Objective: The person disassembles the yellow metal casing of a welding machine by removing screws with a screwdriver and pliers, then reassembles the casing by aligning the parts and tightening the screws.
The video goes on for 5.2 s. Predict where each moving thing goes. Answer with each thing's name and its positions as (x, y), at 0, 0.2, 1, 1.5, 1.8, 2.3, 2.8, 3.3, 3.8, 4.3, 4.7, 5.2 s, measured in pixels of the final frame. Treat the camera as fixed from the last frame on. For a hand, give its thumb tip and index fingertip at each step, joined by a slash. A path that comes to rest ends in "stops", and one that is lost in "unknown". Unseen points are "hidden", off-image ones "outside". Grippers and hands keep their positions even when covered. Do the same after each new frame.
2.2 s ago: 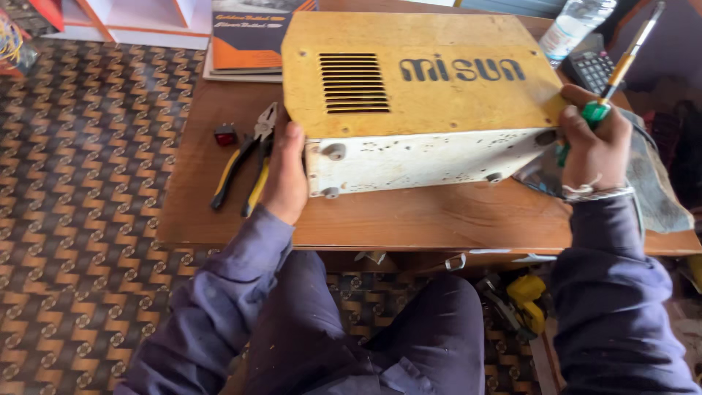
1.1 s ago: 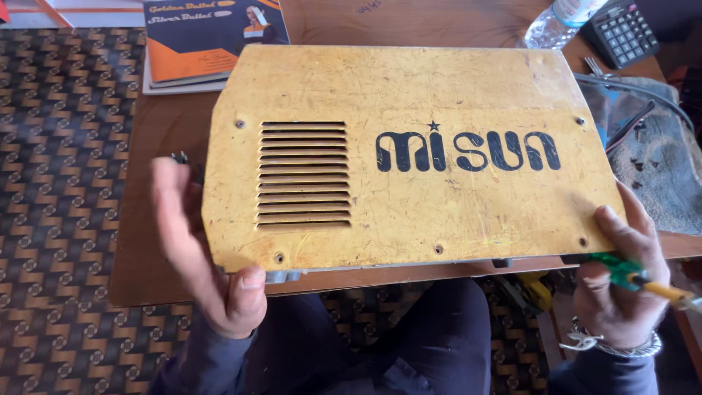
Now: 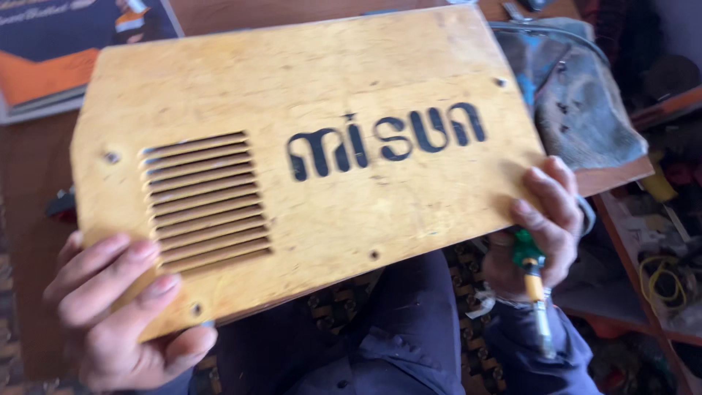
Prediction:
yellow welding machine: (307, 165) (304, 171) (312, 164) (349, 144) (345, 144) (339, 149) (339, 149) (330, 146) (337, 142) (336, 150) (342, 142) (338, 154)
green-handled screwdriver: (530, 266) (534, 268) (527, 258) (592, 166) (541, 130) (534, 139) (553, 163) hidden hidden hidden hidden hidden
left hand: (213, 337)/(168, 282) (205, 342)/(156, 293) (428, 268)/(412, 205) (402, 252)/(411, 207) (413, 253)/(415, 202) (91, 130)/(84, 97) (95, 121)/(98, 128) (75, 114)/(60, 102) (107, 110)/(81, 111) (70, 118)/(69, 119) (108, 111)/(85, 100) (86, 134)/(89, 121)
right hand: (491, 235)/(518, 204) (495, 239)/(538, 213) (493, 243)/(521, 204) (536, 156)/(551, 136) (537, 158)/(553, 136) (533, 159)/(548, 132) (540, 89)/(541, 73) (492, 94)/(505, 92) (484, 83)/(496, 82) (477, 96)/(488, 91) (482, 89)/(489, 82) (479, 99)/(489, 91)

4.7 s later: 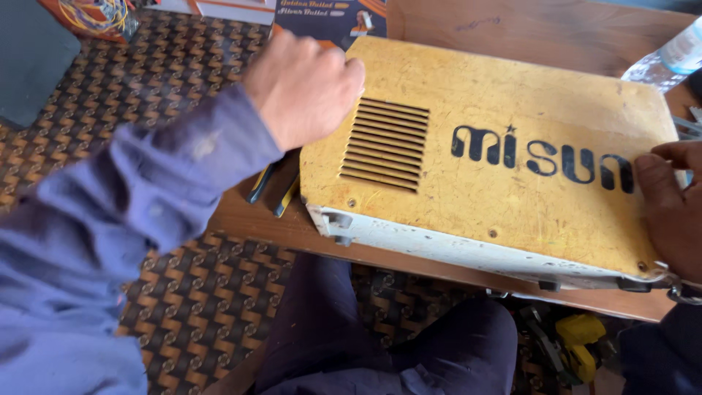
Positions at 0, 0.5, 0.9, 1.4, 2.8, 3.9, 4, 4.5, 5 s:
yellow welding machine: (488, 159) (482, 166) (467, 158) (449, 160) (468, 157) (476, 161) stops
left hand: (344, 88)/(334, 78) (326, 98)/(330, 91) (339, 93)/(320, 93) (318, 95)/(322, 86) (353, 89)/(319, 78) (341, 90)/(316, 89) (347, 81)/(321, 94) (329, 87)/(325, 85) (352, 93)/(330, 81)
right hand: (640, 154)/(648, 152) (634, 161)/(647, 158) (645, 159)/(662, 163) (640, 149)/(660, 149) (643, 154)/(660, 156) (636, 154)/(651, 159) (638, 154)/(653, 159) (640, 156)/(654, 157) outside

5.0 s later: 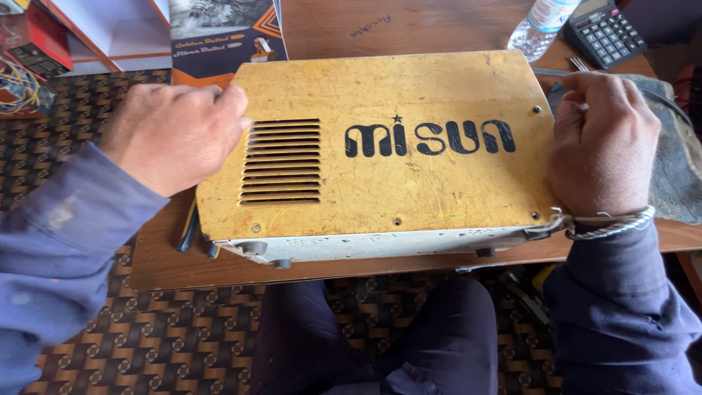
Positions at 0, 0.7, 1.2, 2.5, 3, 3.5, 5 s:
yellow welding machine: (378, 154) (379, 155) (385, 159) (404, 161) (390, 159) (394, 162) (375, 161)
left hand: (243, 119)/(220, 112) (234, 109)/(213, 107) (222, 104)/(209, 107) (219, 118)/(233, 126) (224, 120)/(237, 122) (210, 122)/(207, 120) (215, 148)/(226, 135)
right hand: (572, 97)/(569, 97) (546, 110)/(545, 113) (541, 115)/(541, 111) (564, 143)/(569, 127) (528, 195)/(566, 164) (546, 202)/(570, 169) unknown

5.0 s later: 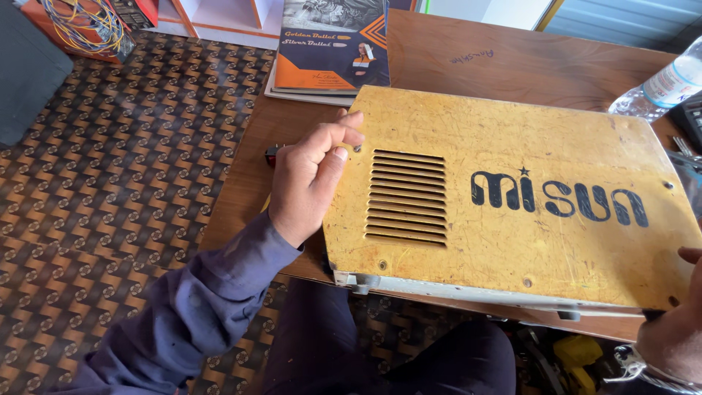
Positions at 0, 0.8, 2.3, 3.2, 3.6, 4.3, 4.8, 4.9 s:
yellow welding machine: (505, 203) (503, 202) (478, 202) (449, 202) (453, 196) (453, 186) (439, 174) (441, 173)
left hand: (339, 149)/(354, 139) (341, 150)/(357, 121) (337, 153)/(348, 128) (327, 229)/(321, 153) (332, 247)/(326, 157) (344, 216)/(331, 149) (340, 212)/(325, 136) (341, 213)/(327, 137)

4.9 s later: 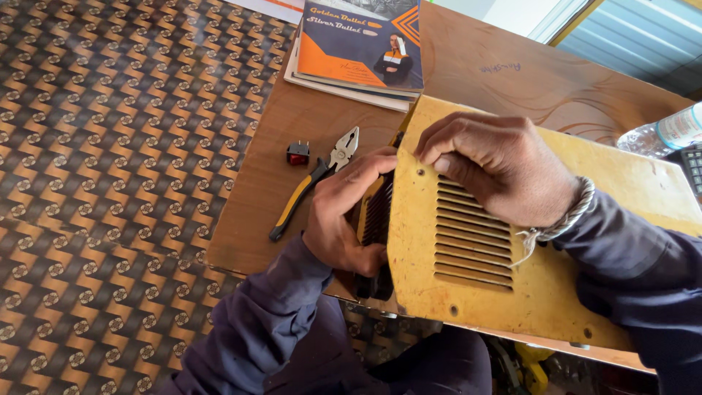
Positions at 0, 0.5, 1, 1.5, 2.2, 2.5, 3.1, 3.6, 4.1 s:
yellow welding machine: (532, 228) (527, 229) (526, 230) (522, 234) (524, 236) (527, 237) (523, 234) (529, 238) (519, 246)
left hand: (392, 244)/(391, 159) (391, 246)/(394, 162) (392, 251)/(393, 163) (393, 252)/(390, 162) (393, 252)/(391, 163) (392, 252)/(391, 163) (391, 253)/(391, 165) (396, 241)/(387, 160) (398, 229)/(389, 151)
right hand: (433, 165)/(429, 161) (429, 174)/(424, 170) (428, 178)/(421, 173) (425, 178)/(416, 173) (416, 173)/(448, 168) (406, 171)/(456, 178) (420, 182)/(452, 176) (411, 179)/(439, 166) (401, 168)/(422, 154)

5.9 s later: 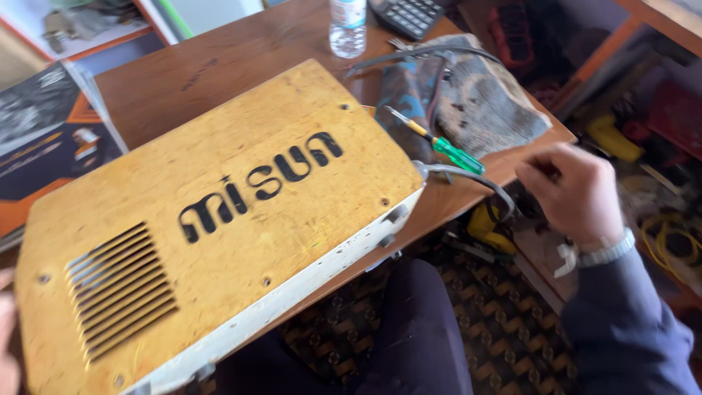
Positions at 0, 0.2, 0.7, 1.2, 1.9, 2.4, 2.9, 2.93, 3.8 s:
yellow welding machine: (219, 230) (219, 230) (204, 233) (172, 250) (148, 263) (144, 263) (150, 268) (149, 268) (139, 267)
green-handled screwdriver: (439, 143) (434, 148) hidden hidden outside outside outside outside outside
small metal screw: (44, 279) (44, 279) (44, 279) (44, 279) (44, 279) (44, 283) (87, 262) (84, 263) (56, 274)
right hand: (517, 173)/(523, 168) (460, 176)/(466, 153) unknown

